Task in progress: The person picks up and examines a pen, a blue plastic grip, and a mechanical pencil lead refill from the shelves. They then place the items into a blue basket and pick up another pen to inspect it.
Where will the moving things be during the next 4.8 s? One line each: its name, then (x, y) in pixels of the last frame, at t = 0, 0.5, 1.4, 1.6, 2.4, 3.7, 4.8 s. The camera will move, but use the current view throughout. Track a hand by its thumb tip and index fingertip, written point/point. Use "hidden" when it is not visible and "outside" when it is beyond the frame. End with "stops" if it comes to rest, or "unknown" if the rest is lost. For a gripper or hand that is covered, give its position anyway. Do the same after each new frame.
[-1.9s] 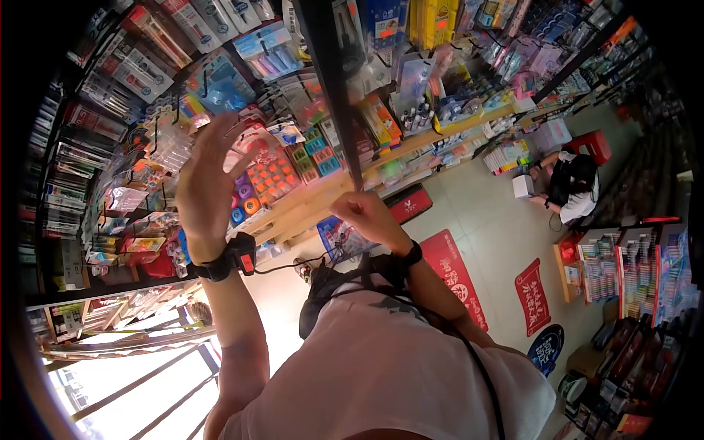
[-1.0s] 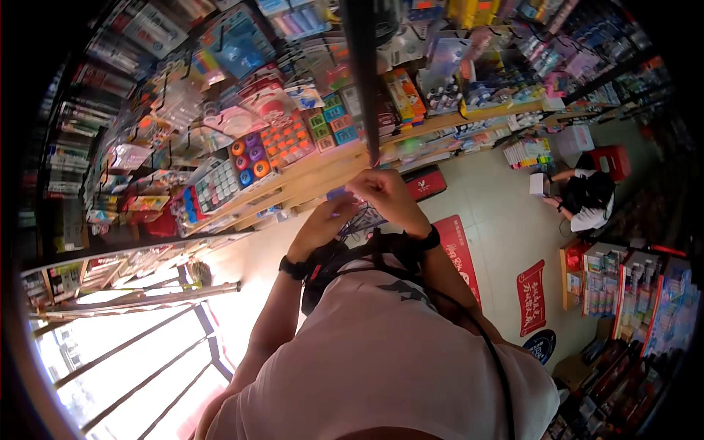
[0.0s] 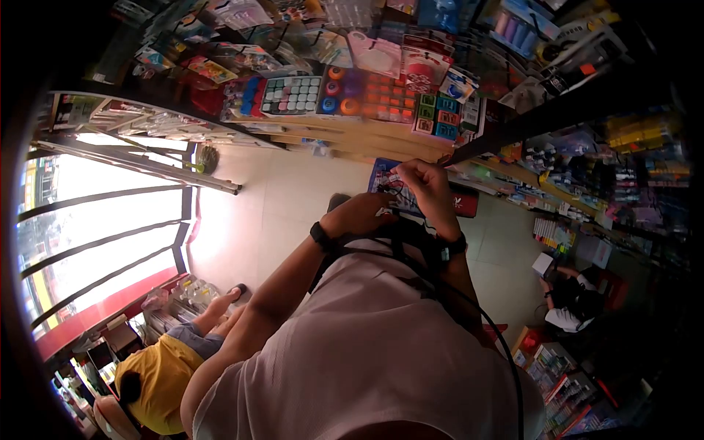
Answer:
left hand: (396, 217)/(394, 198) (357, 193)/(362, 174) (290, 199)/(298, 177) (282, 194)/(291, 173) (259, 184)/(266, 159) (255, 221)/(262, 211) (298, 221)/(303, 222)
right hand: (399, 167)/(396, 173) (359, 154)/(358, 161) (292, 166)/(295, 170) (291, 160)/(292, 164) (276, 147)/(282, 148) (122, 213)/(136, 206) unknown

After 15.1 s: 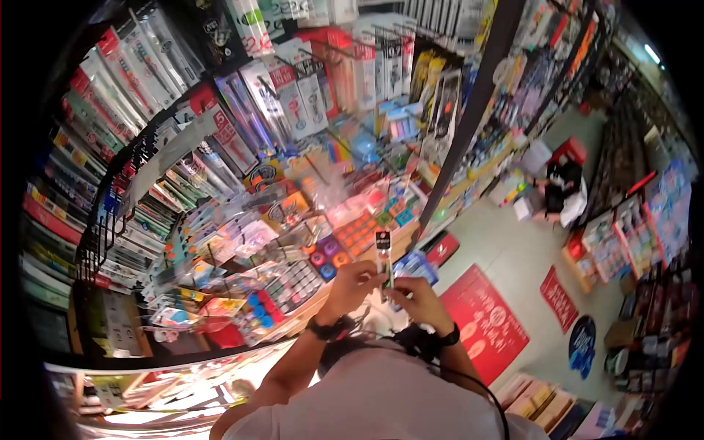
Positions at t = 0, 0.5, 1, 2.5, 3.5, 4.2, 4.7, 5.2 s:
green pen in slim black-topped package: (385, 267) (412, 237) (390, 235) (386, 237) (399, 211) (403, 187) (371, 194) (233, 237)
left hand: (384, 274)/(378, 278) (415, 245)/(411, 251) (396, 242)/(389, 244) (394, 247)/(387, 253) (409, 247)/(402, 238) (409, 237)/(407, 221) (376, 243)/(376, 226) (257, 271)/(261, 263)
right hand: (388, 291)/(394, 293) (427, 259)/(429, 263) (410, 259)/(413, 262) (405, 267)/(411, 270) (413, 246)/(415, 249) (414, 225)/(416, 233) (382, 234)/(385, 239) (353, 272)/(343, 265)

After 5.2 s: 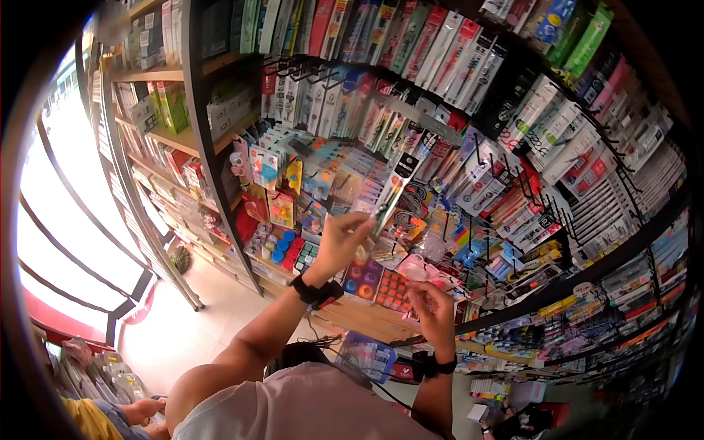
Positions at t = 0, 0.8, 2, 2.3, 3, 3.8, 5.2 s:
green pen in slim black-topped package: (389, 194) (353, 182) (357, 190) (353, 188) (377, 162) (380, 154) (385, 136)
long flat grey package: (418, 118) (418, 118) (418, 118) (418, 118) (418, 118) (418, 118) (431, 88)
left hand: (375, 223)/(378, 224) (339, 207)/(344, 212) (342, 214)/(347, 214) (338, 214)/(342, 214) (355, 197)/(360, 198) (360, 182)/(366, 183) (373, 156)/(373, 160)
right hand: (410, 292)/(408, 283) (352, 290)/(352, 285) (319, 288)/(326, 266) (303, 293)/(309, 270) (308, 299)/(313, 276) (313, 303)/(318, 282) (445, 110)/(452, 110)

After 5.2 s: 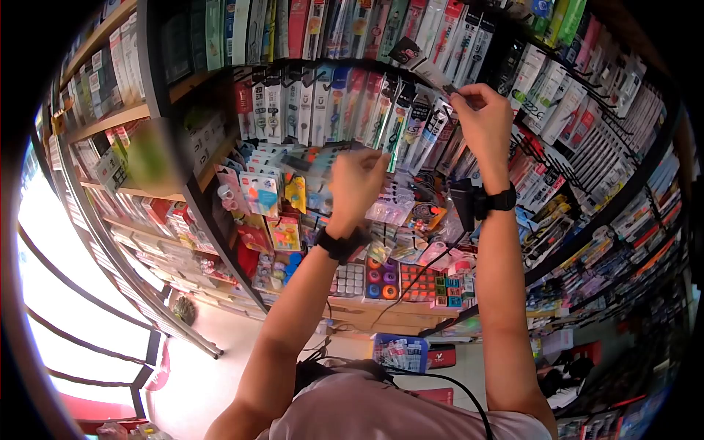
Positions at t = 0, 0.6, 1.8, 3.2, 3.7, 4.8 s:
long flat grey package: (431, 73) (435, 102) hidden hidden hidden hidden
green pen in slim clear package: hidden hidden hidden hidden (395, 361) (448, 425)
left hand: (389, 154)/(386, 158) (390, 165)/(371, 142) (376, 371)/(380, 368) (384, 363)/(383, 363) (388, 360)/(391, 353) (433, 435)/(435, 429)
right hand: (455, 93)/(459, 92) (452, 110)/(465, 92) (392, 379)/(400, 373) (372, 437)/(387, 424) outside/(399, 422) (456, 420)/(450, 420)

